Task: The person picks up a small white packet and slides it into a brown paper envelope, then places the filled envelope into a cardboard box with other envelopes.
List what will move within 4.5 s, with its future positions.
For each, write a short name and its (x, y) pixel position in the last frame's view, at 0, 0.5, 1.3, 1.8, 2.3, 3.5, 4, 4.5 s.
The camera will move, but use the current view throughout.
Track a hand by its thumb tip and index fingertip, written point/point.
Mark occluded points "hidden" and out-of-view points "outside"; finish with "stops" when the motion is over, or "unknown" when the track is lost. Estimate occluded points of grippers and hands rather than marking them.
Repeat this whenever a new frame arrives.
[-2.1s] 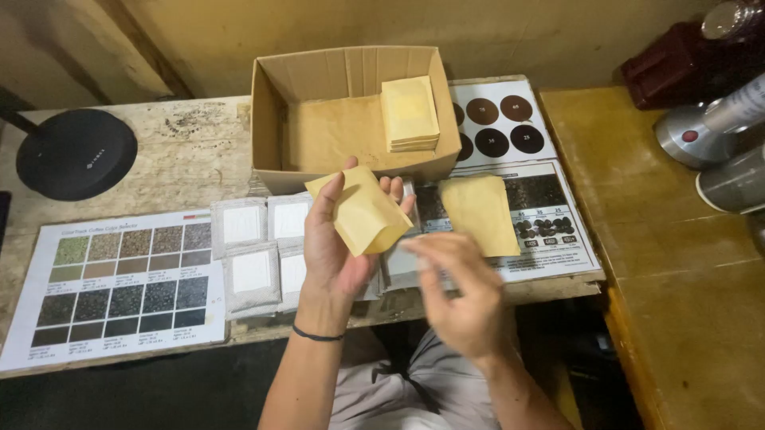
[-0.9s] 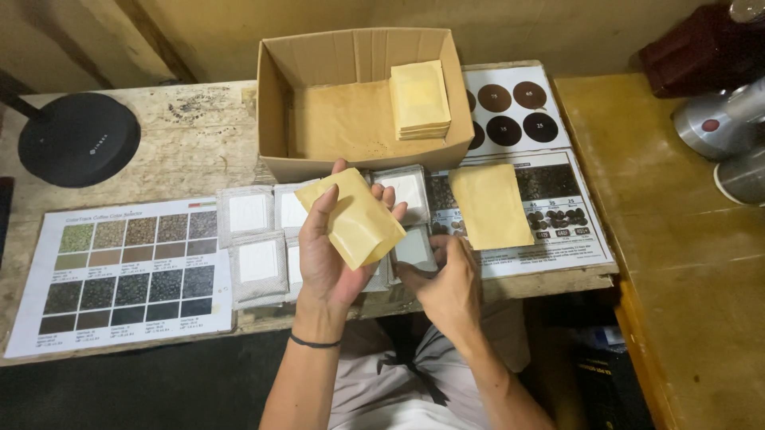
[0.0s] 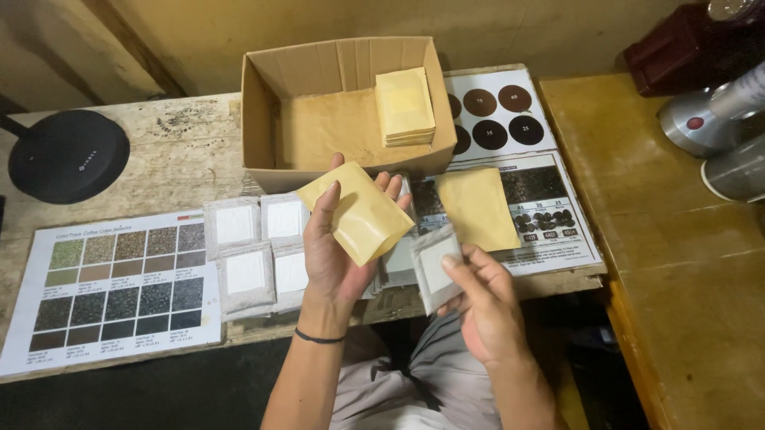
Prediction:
brown paper envelope: (357, 213) (365, 212) (369, 214) (370, 216) (374, 217) stops
small white packet: (438, 268) (421, 273) (418, 276) (414, 280) (415, 281) (410, 287) (411, 283) (406, 275)
left hand: (337, 187)/(340, 158) (348, 187)/(347, 154) (354, 188)/(353, 156) (357, 188)/(355, 159) (361, 192)/(363, 159) (362, 190)/(366, 160) (364, 190)/(365, 156) (361, 194)/(362, 155)
right hand: (447, 261)/(443, 254) (431, 266)/(428, 256) (425, 269)/(419, 260) (420, 272)/(415, 265) (425, 257)/(415, 262) (414, 260)/(409, 273) (426, 256)/(419, 263) (415, 264)/(417, 254)

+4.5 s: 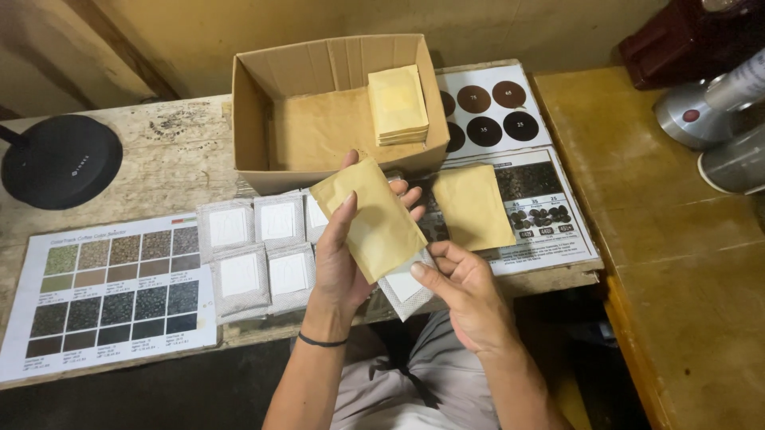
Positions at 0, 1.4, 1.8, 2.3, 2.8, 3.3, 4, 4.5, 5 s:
brown paper envelope: (369, 219) (403, 194) (385, 198) (408, 204) (432, 198) (443, 188) (440, 185) stops
small white packet: (400, 275) (450, 254) (426, 251) (439, 257) (454, 253) (465, 243) (460, 237) stops
left hand: (353, 194)/(354, 155) (393, 201)/(373, 164) (388, 190)/(435, 181) (394, 189)/(433, 168) (420, 183)/(459, 170) (430, 169)/(471, 161) (428, 164)/(468, 157) stops
right hand: (409, 264)/(411, 253) (446, 232)/(439, 227) (436, 253)/(426, 243) (442, 260)/(438, 257) (467, 262)/(450, 259) (471, 250)/(459, 248) (463, 249)/(455, 243) (462, 245)/(455, 239) (474, 244)/(455, 236)

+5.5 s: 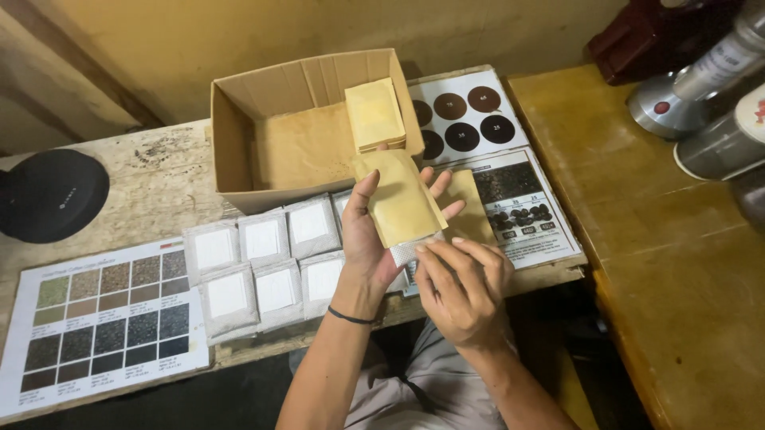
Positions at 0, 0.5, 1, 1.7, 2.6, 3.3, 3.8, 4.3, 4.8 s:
brown paper envelope: (398, 197) (397, 198) (397, 202) (394, 204) (396, 206) (398, 204) (392, 209) (373, 203) (355, 102)
left hand: (381, 175)/(410, 159) (376, 176)/(406, 162) (384, 182)/(396, 153) (373, 177)/(388, 150) (388, 181)/(408, 161) (414, 251)/(405, 266) (408, 257)/(401, 265) (387, 221)/(382, 231) (354, 125)/(340, 136)
right hand: (429, 250)/(413, 246) (419, 254)/(407, 249) (423, 251)/(413, 252) (420, 249)/(411, 243) (455, 239)/(445, 235) (428, 241)/(439, 259) (419, 244)/(428, 260) (399, 221)/(406, 233) (382, 122)/(397, 115)

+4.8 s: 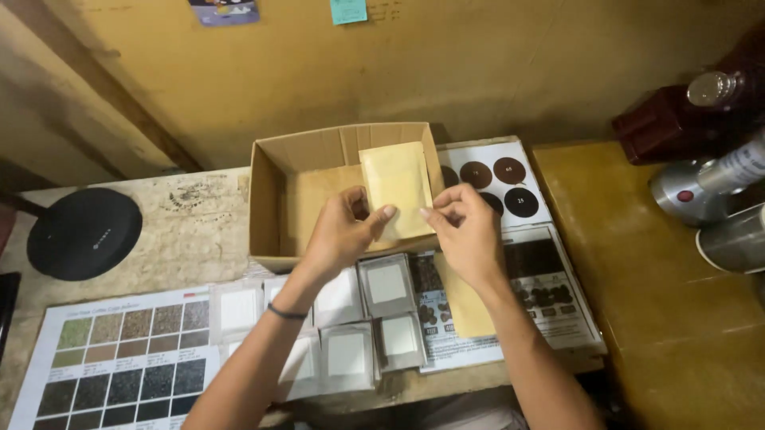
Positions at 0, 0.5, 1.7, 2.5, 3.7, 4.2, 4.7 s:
brown paper envelope: (397, 191) (404, 177) stops
brown paper envelope: (465, 301) (465, 301) (465, 301) (478, 306) (478, 314) (480, 339) (442, 351)
left hand: (393, 210)/(378, 219) (400, 192)/(387, 189) (390, 176)/(378, 161) (459, 378)/(461, 343) (466, 379)/(474, 349) (461, 387)/(457, 357) (394, 351)/(393, 346)
right hand: (421, 212)/(436, 206) (435, 200)/(443, 186) (440, 191)/(442, 181) (482, 346)/(475, 316) (493, 338)/(479, 323) (522, 338)/(510, 346) (491, 336)/(480, 348)

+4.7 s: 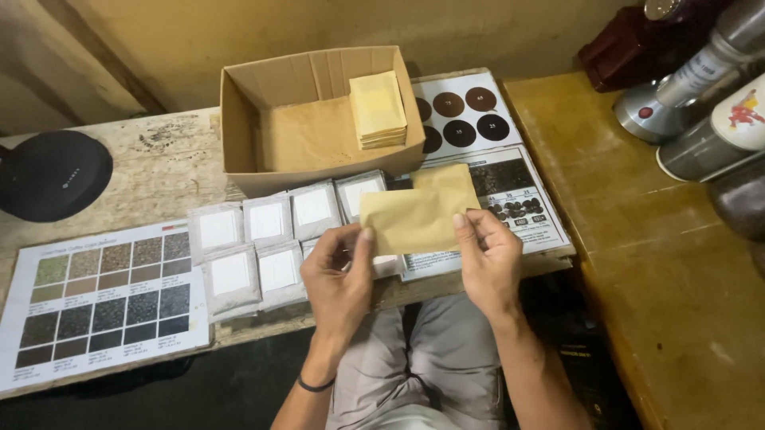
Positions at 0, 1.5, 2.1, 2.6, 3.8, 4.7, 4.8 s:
brown paper envelope: (414, 220) (345, 192) (343, 193) (345, 191) (343, 196) (342, 227) (342, 225)
left hand: (369, 231)/(368, 228) (362, 224)/(357, 210) (359, 223)/(355, 217) (359, 222)/(357, 216) (359, 234)/(364, 235) (331, 201)/(330, 187) (340, 207)/(337, 182)
right hand: (462, 216)/(452, 232) (368, 223)/(358, 210) (366, 221)/(359, 212) (367, 222)/(360, 212) (373, 233)/(366, 222) (360, 235)/(349, 233) (359, 236)/(355, 239)

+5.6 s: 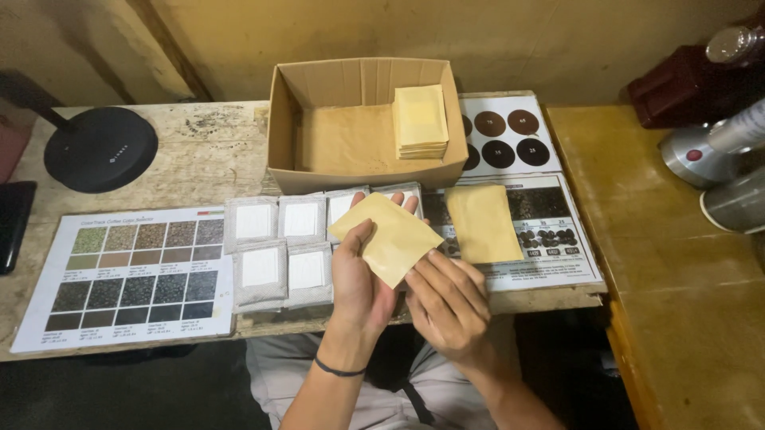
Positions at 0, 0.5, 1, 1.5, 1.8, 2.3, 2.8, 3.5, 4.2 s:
brown paper envelope: (387, 238) (387, 242) (366, 236) (354, 235) (344, 236) (342, 240) (349, 239) (357, 230) (361, 231)
small white packet: (405, 265) (405, 265) (405, 265) (405, 265) (405, 265) (405, 266) (413, 267) (424, 285) (418, 287)
left hand: (374, 224)/(363, 194) (339, 220)/(361, 191) (372, 222)/(385, 214) (349, 217)/(365, 210) (335, 218)/(351, 207) (336, 223)/(351, 208) (344, 223)/(357, 208) (351, 219)/(325, 185) (356, 221)/(331, 187)
right hand: (416, 277)/(408, 271) (407, 276)/(403, 287) (387, 280)/(378, 275) (452, 255)/(436, 238) (417, 265)/(434, 250) (392, 278)/(429, 253) (412, 263)/(420, 268) (433, 285)/(432, 270) (422, 286)/(419, 275)

